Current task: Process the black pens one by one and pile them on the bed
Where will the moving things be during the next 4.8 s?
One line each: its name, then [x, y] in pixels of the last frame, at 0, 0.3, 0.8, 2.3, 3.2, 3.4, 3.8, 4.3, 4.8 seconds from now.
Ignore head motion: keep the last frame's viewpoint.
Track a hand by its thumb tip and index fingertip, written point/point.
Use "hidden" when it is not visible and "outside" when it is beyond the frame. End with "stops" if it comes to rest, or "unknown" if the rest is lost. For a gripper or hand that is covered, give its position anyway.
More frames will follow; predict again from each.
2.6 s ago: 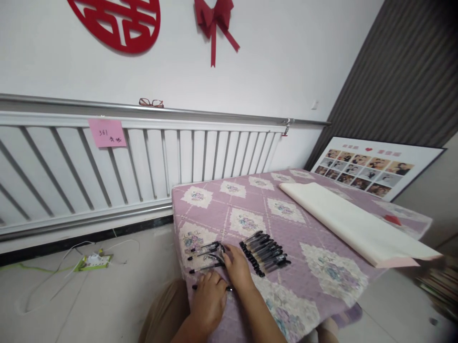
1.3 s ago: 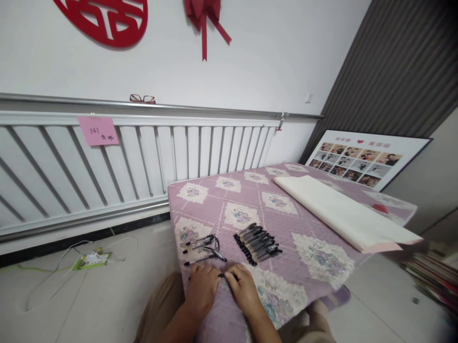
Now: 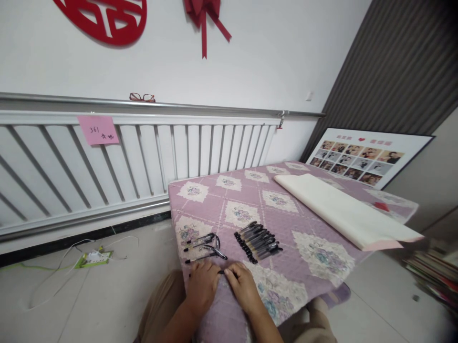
black gel pen: [214, 272] [214, 272] [214, 272] [217, 270] [207, 275] stops
right hand: [226, 268]/[227, 278] [227, 271]/[225, 267] [227, 267]/[227, 276] [233, 266]/[231, 264] [225, 273]/[222, 269] [226, 271]/[224, 276] [233, 266]/[231, 270] [231, 265]/[228, 262] [231, 276]/[226, 273]

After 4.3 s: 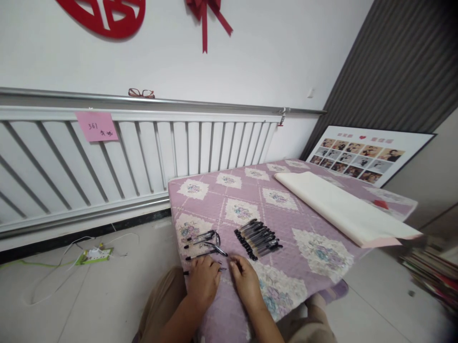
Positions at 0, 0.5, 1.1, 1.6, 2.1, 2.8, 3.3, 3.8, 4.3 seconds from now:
black gel pen: [206, 271] [207, 272] [207, 269] [205, 259] stops
black gel pen: [268, 252] [268, 252] [268, 252] [268, 252] [269, 252] [265, 260] [254, 272] [235, 276] [232, 276]
left hand: [217, 271]/[220, 269] [214, 272]/[217, 269] [218, 267]/[221, 268] [218, 256]/[220, 258] [218, 258]/[222, 257] [218, 258]/[222, 257] [218, 259]/[222, 258] [215, 265]/[222, 265] [227, 279]/[227, 277]
right hand: [232, 262]/[229, 259] [232, 272]/[226, 269] [234, 271]/[227, 266] [235, 271]/[228, 266] [252, 265]/[254, 251] [251, 269]/[249, 266] [250, 278]/[242, 266] [235, 281]/[225, 271] [246, 280]/[238, 267]

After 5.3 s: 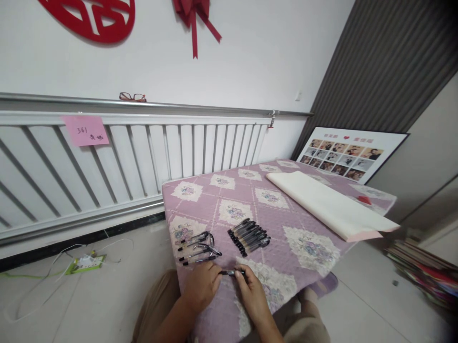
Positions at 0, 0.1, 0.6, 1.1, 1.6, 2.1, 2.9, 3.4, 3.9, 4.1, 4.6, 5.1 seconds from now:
black gel pen: [223, 272] [221, 272] [213, 266] [215, 270] [215, 270] [215, 270] [215, 269] [214, 269] [214, 268] [215, 268] [207, 272] [203, 272]
left hand: [219, 274]/[221, 275] [218, 273]/[220, 273] [212, 268]/[216, 267] [216, 271]/[218, 269] [217, 271]/[219, 271] [217, 271]/[219, 271] [216, 270]/[218, 271] [216, 270]/[218, 271] [215, 269]/[217, 269] [215, 271]/[218, 270] [220, 273]/[224, 272] [217, 274]/[218, 275]
right hand: [236, 271]/[233, 268] [241, 269]/[238, 266] [230, 272]/[223, 263] [228, 266]/[226, 270] [228, 268]/[226, 272] [227, 268]/[225, 272] [228, 269]/[226, 271] [228, 267]/[226, 271] [232, 267]/[230, 263] [231, 268]/[228, 265] [226, 272]/[223, 273] [230, 270]/[227, 267]

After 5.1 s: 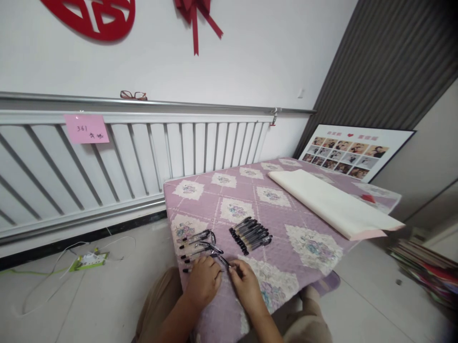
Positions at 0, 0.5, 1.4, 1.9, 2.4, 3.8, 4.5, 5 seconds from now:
black gel pen: [205, 270] [204, 269] [201, 255] [199, 254] [199, 255] hidden hidden hidden
black gel pen: [258, 247] [258, 247] [258, 247] [259, 245] [263, 251] [228, 272] [224, 271] [225, 270]
left hand: [218, 272]/[219, 273] [217, 271]/[218, 270] [214, 255]/[217, 254] [214, 255]/[217, 254] [214, 255]/[217, 255] [214, 255]/[217, 256] [221, 270]/[223, 270] [221, 270]/[223, 270]
right hand: [232, 268]/[228, 265] [231, 272]/[227, 262] [226, 257]/[220, 253] [248, 254]/[245, 251] [248, 256]/[246, 253] [238, 273]/[231, 262] [232, 274]/[226, 267] [234, 273]/[228, 265]

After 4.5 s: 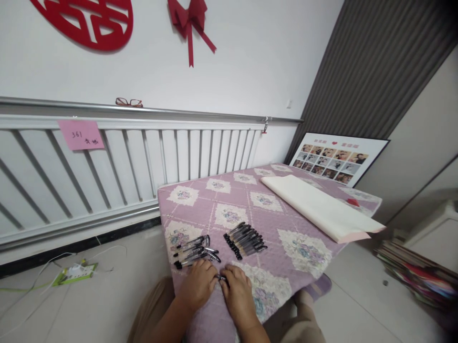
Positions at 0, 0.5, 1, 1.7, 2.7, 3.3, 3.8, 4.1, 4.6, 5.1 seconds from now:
black gel pen: [218, 277] [218, 276] [215, 273] [218, 277] [217, 277] [217, 275] [216, 275] [216, 275] [198, 266] [196, 266]
left hand: [215, 277]/[216, 277] [215, 277]/[216, 277] [210, 276]/[214, 275] [216, 279]/[217, 279] [217, 278]/[216, 280] [216, 277]/[217, 278] [215, 276]/[216, 278] [215, 276]/[216, 277] [208, 269]/[210, 268] [204, 267]/[208, 264]
right hand: [226, 281]/[220, 273] [228, 279]/[222, 271] [232, 274]/[229, 263] [228, 274]/[225, 278] [226, 276]/[225, 277] [227, 276]/[225, 273] [227, 276]/[225, 274] [227, 274]/[225, 274] [233, 271]/[231, 269] [229, 277]/[228, 265]

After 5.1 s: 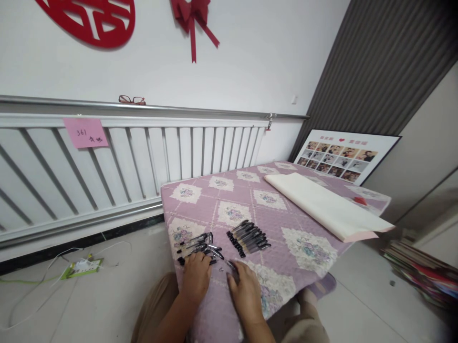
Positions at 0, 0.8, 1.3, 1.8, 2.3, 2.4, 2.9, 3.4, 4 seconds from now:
black gel pen: [255, 250] [255, 250] [256, 253] [253, 270] [231, 278] [231, 277] [219, 276] [216, 277] [212, 272]
left hand: [207, 264]/[211, 262] [205, 261]/[211, 259] [207, 261]/[212, 259] [207, 262]/[213, 260] [207, 263]/[214, 260] [209, 263]/[214, 262] [223, 278]/[223, 271] [223, 279]/[224, 276] [218, 274]/[220, 273]
right hand: [232, 274]/[232, 262] [231, 262]/[228, 253] [246, 264]/[246, 256] [237, 271]/[238, 268] [236, 276]/[232, 264] [243, 277]/[240, 262] [236, 281]/[230, 276] [232, 280]/[226, 274] [239, 271]/[236, 260]

